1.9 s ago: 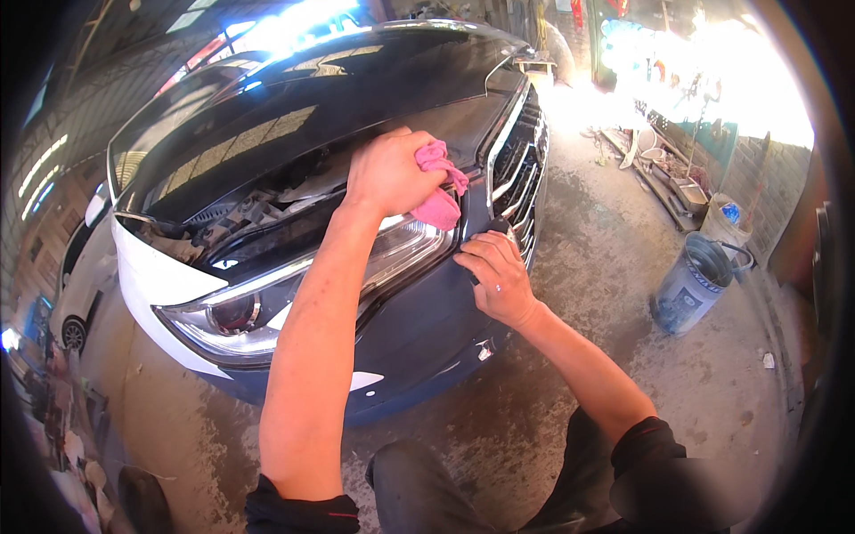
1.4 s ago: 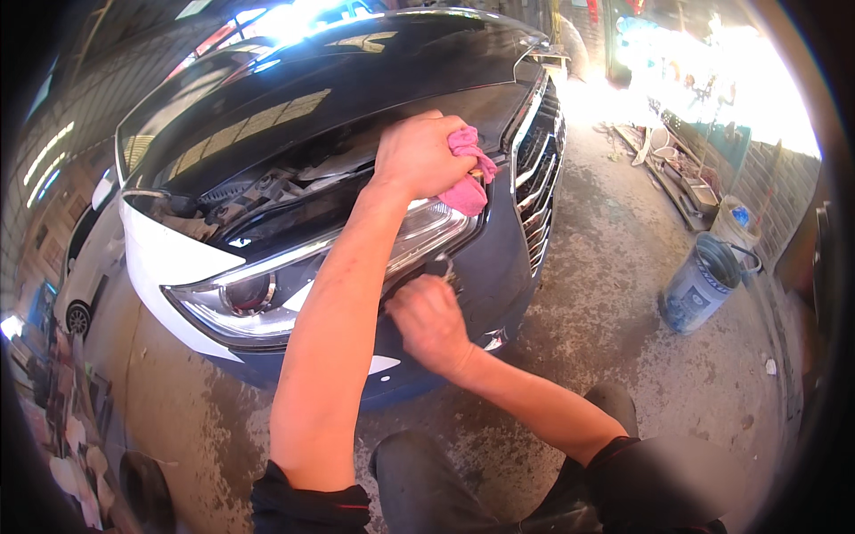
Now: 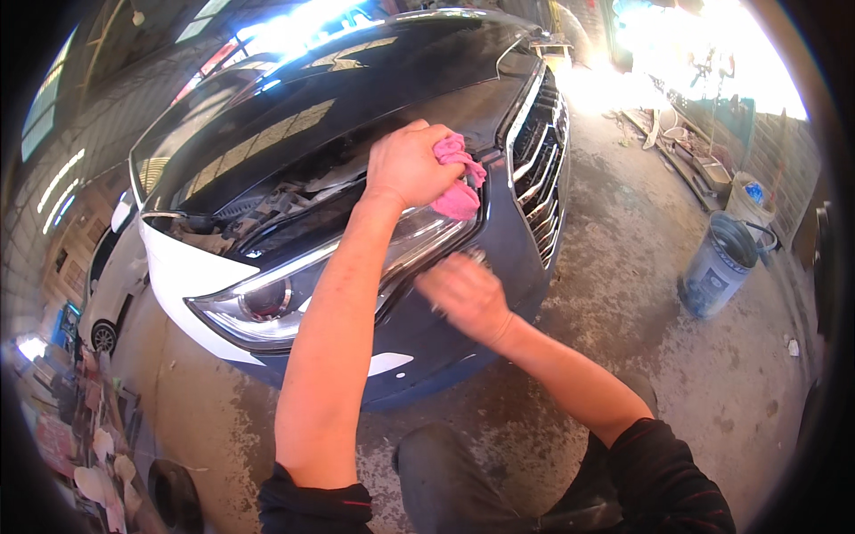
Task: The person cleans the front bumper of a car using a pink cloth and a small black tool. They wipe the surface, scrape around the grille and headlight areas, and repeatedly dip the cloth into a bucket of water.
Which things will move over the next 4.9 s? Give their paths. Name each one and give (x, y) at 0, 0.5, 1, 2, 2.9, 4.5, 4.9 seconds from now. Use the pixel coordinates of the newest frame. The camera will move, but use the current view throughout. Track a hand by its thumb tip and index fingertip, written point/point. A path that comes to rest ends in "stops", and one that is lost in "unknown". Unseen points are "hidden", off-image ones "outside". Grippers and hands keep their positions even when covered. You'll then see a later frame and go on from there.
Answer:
pink cloth: (457, 180) (448, 180) (441, 189) (447, 204) (477, 206) (547, 236) (539, 240)
small flat black tool: (472, 259) (463, 289) (449, 298) hidden hidden hidden hidden
left hand: (456, 167)/(447, 147) (450, 164)/(446, 145) (437, 169)/(447, 153) (445, 188)/(445, 184) (464, 188)/(465, 182) (543, 232)/(546, 224) (534, 234)/(537, 227)
right hand: (442, 294)/(420, 279) (422, 319)/(406, 299) (403, 342)/(399, 303) (495, 286)/(510, 271) (551, 265)/(548, 264) (526, 281)/(526, 273) (526, 279)/(527, 271)

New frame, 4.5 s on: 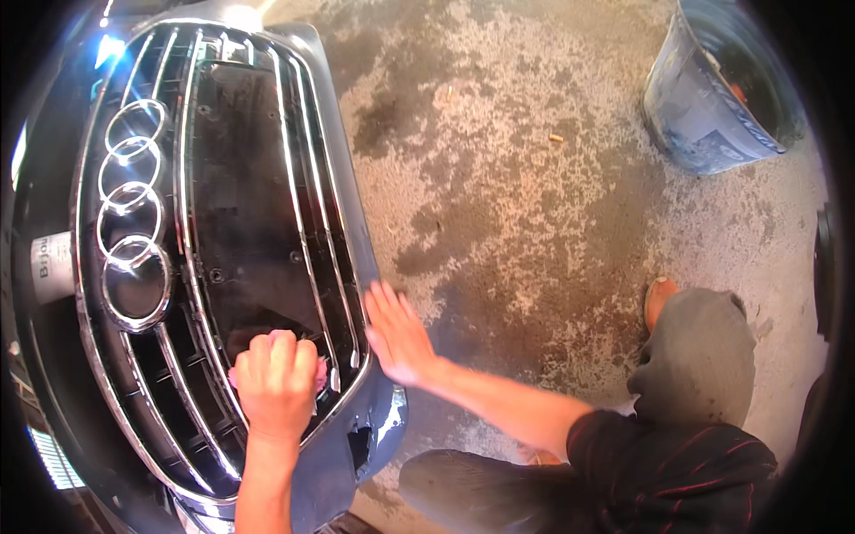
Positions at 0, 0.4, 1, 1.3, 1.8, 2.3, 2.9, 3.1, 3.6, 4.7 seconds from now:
pink cloth: (318, 374) (325, 345) (202, 479) (204, 464) stops
small flat black tool: hidden hidden (382, 228) (384, 251) (387, 287) (387, 288) (390, 304) (388, 308) (392, 351) (386, 316)
left hand: (312, 362)/(302, 354) (314, 338)/(305, 338) (179, 473)/(167, 454) (191, 460)/(172, 440) (190, 462)/(168, 444) (183, 464)/(163, 445) stops
right hand: (374, 346)/(375, 309) (371, 348)/(372, 311) (346, 257)/(351, 224) (366, 325)/(366, 288) (381, 302)/(390, 264) (369, 278)/(386, 285) (373, 304)/(389, 305) (373, 312)/(383, 308) (373, 347)/(383, 355) (370, 310)/(376, 313)

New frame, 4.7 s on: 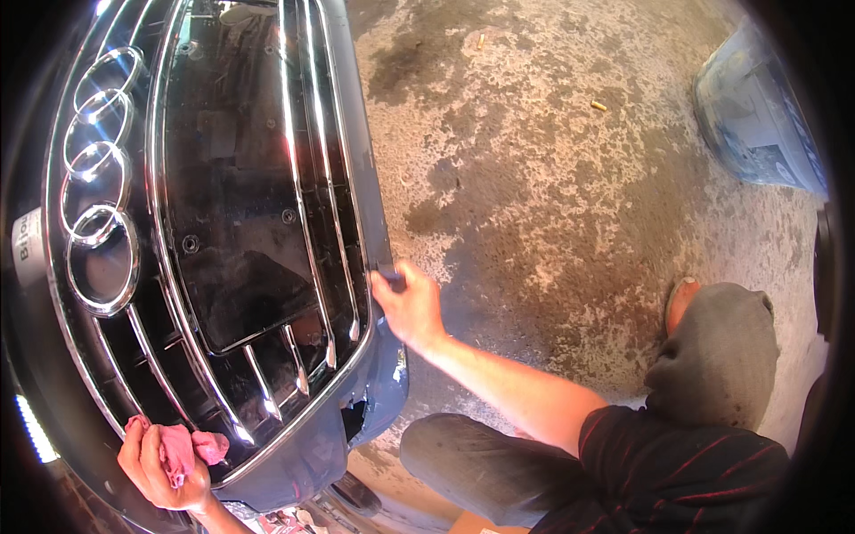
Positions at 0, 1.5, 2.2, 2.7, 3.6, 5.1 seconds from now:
pink cloth: (184, 449) (223, 343) (247, 324) (254, 361) (211, 322) (215, 336)
small flat black tool: (391, 280) hidden hidden hidden hidden (377, 172)
left hand: (165, 444)/(145, 424) (211, 330)/(211, 291) (251, 329)/(234, 294) (249, 363)/(243, 360) (204, 311)/(192, 284) (212, 329)/(193, 301)
right hand: (375, 273)/(381, 276) (374, 274)/(391, 243) (360, 188)/(368, 178) (378, 278)/(384, 252) (354, 190)/(371, 168) (345, 216)/(354, 179)

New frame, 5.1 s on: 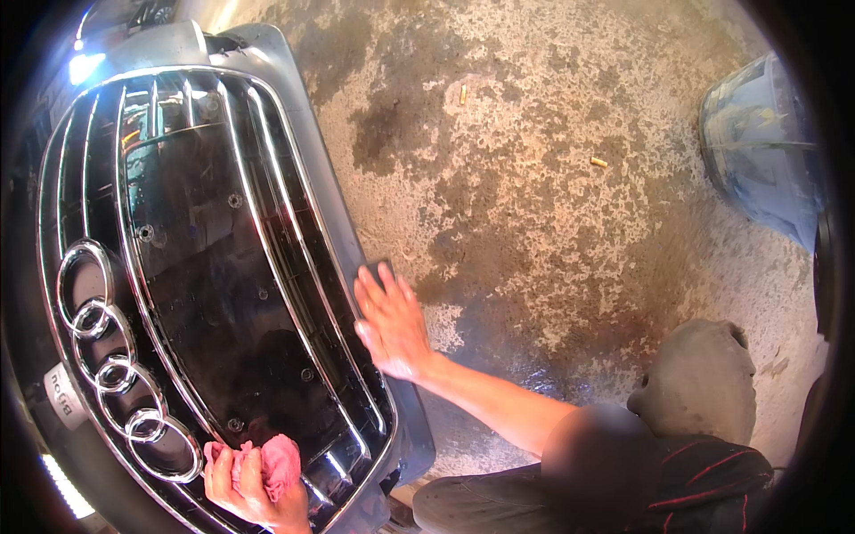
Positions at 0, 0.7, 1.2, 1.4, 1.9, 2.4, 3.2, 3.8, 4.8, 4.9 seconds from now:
small flat black tool: (378, 272) hidden hidden hidden hidden hidden hidden (333, 170) (332, 186) (334, 182)
left hand: (265, 454)/(248, 449) (281, 447)/(257, 455) (285, 454)/(260, 457) (281, 448)/(257, 456) (278, 447)/(258, 454) (273, 452)/(255, 457) (276, 453)/(258, 455) (277, 451)/(256, 454) (268, 455)/(255, 454) (268, 455)/(256, 453)
right hand: (356, 323)/(357, 282) (344, 288)/(340, 246) (333, 265)/(330, 224) (321, 216)/(325, 177) (321, 229)/(334, 188) (337, 244)/(351, 213) (330, 252)/(326, 217) (322, 184)/(349, 161) (321, 199)/(328, 197) (321, 197)/(328, 195)

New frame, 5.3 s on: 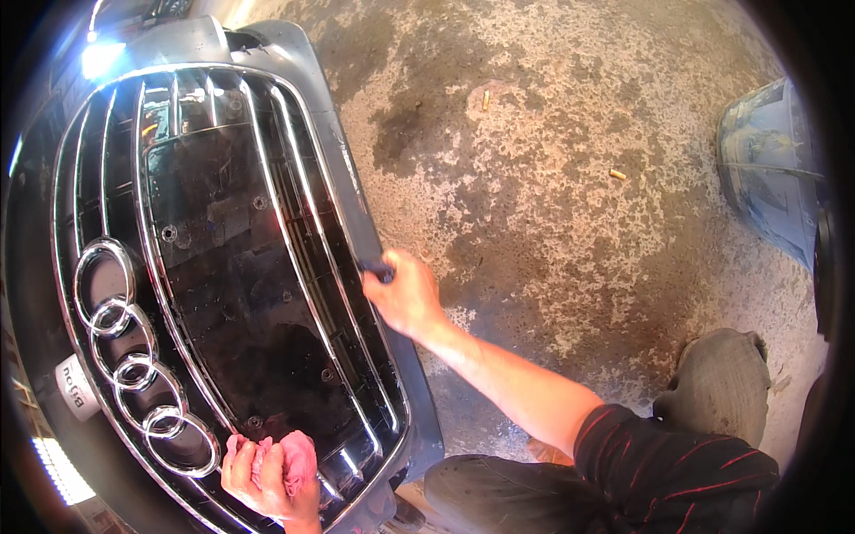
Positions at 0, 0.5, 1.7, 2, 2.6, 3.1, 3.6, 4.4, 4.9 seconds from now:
pink cloth: (289, 459) (290, 459) (293, 458) (295, 450) (743, 294) hidden hidden hidden hidden
small flat black tool: (377, 270) (376, 256) (362, 206) (404, 337) hidden hidden hidden hidden hidden
left hand: (284, 446)/(272, 443) (285, 450)/(275, 448) (290, 446)/(275, 443) (284, 442)/(286, 439) (756, 246)/(712, 143) unknown
right hand: (368, 277)/(379, 276) (365, 259)/(372, 259) (346, 211)/(361, 217) (392, 338)/(402, 336) unknown

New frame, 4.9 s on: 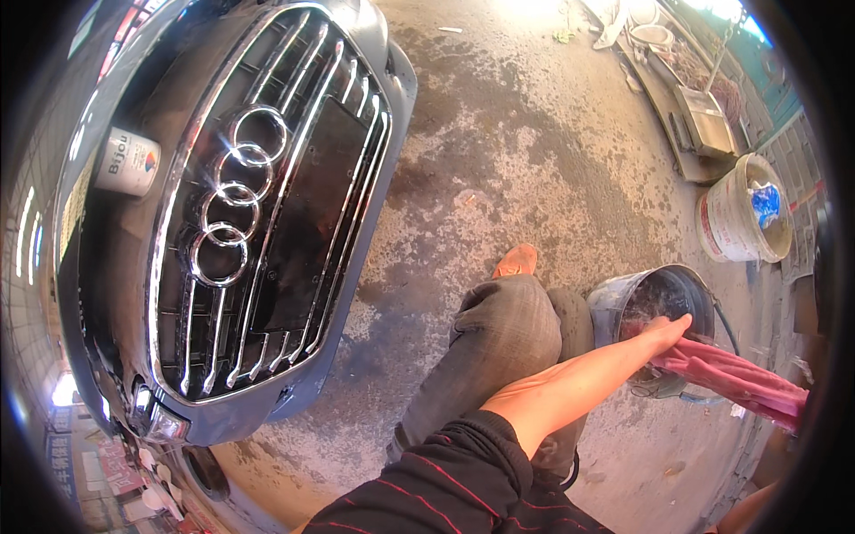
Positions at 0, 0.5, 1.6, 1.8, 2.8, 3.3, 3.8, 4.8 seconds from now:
pink cloth: (729, 376) (691, 330) (733, 327) (696, 334) (652, 328) (721, 314) (739, 182) (625, 98)
small flat black tool: (729, 352) (739, 346) hidden hidden (726, 371) (738, 339) (759, 167) (673, 50)
blue bucket with handle: (652, 328) (652, 328) (652, 328) (652, 328) (652, 328) (649, 314) (659, 219) (629, 97)
left hand: (689, 315)/(673, 336) (672, 332)/(665, 356) (668, 294)/(675, 306) (701, 303)/(708, 326) (664, 321)/(663, 309) (730, 316)/(729, 323) (757, 175)/(757, 185) (646, 90)/(643, 88)

